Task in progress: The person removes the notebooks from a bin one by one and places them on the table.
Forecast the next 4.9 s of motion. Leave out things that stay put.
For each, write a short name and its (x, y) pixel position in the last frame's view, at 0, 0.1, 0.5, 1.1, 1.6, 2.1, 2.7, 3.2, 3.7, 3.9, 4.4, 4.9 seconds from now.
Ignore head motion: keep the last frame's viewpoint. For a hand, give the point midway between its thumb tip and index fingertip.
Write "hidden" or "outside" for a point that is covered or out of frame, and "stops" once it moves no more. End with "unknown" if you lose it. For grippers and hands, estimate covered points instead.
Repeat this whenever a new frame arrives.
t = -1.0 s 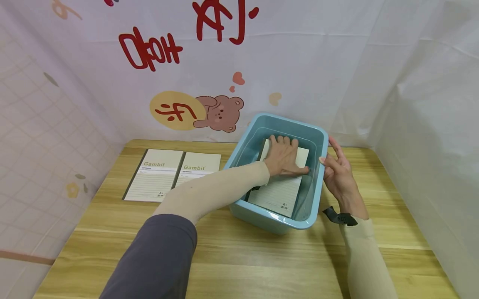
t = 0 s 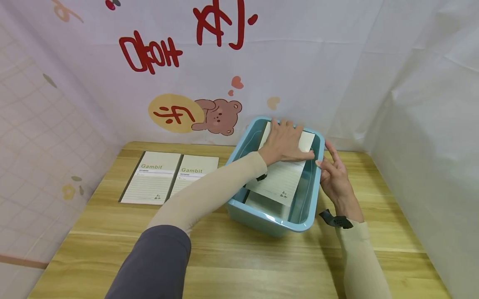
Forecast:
cream Gambit notebook: (279, 164) (278, 162) (275, 155) (268, 141) (250, 135) (202, 144) (159, 175) (140, 205) (135, 224) (132, 232) (128, 241) (128, 251)
left hand: (307, 145) (306, 142) (302, 129) (296, 108) (276, 92) (223, 108) (176, 146) (159, 174) (160, 200) (157, 207) (157, 215) (167, 192)

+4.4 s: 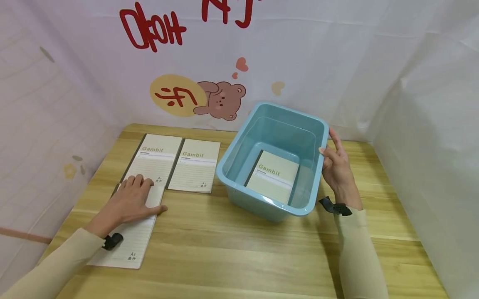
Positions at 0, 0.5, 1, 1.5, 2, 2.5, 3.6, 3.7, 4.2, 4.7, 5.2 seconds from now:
cream Gambit notebook: (129, 223) (109, 229) stops
left hand: (158, 199) (168, 177) (203, 146) (241, 124) (275, 112) (303, 117) (304, 148) (303, 151) (297, 161) (294, 164) (293, 169)

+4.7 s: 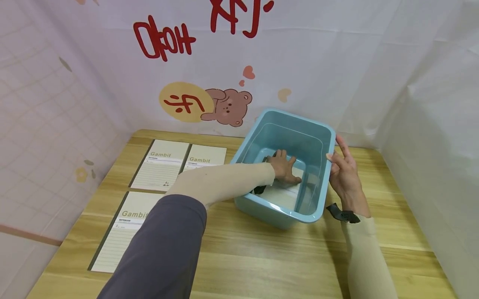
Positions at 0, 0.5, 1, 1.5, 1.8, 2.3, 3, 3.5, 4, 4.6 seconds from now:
cream Gambit notebook: (278, 187) (280, 186) (280, 181) (281, 177) (282, 175) (291, 165) (292, 147) (291, 140) (244, 139) (192, 164)
left hand: (300, 169) (299, 174) (299, 164) (302, 163) (305, 158) (317, 147) (319, 124) (321, 110) (271, 101) (209, 131)

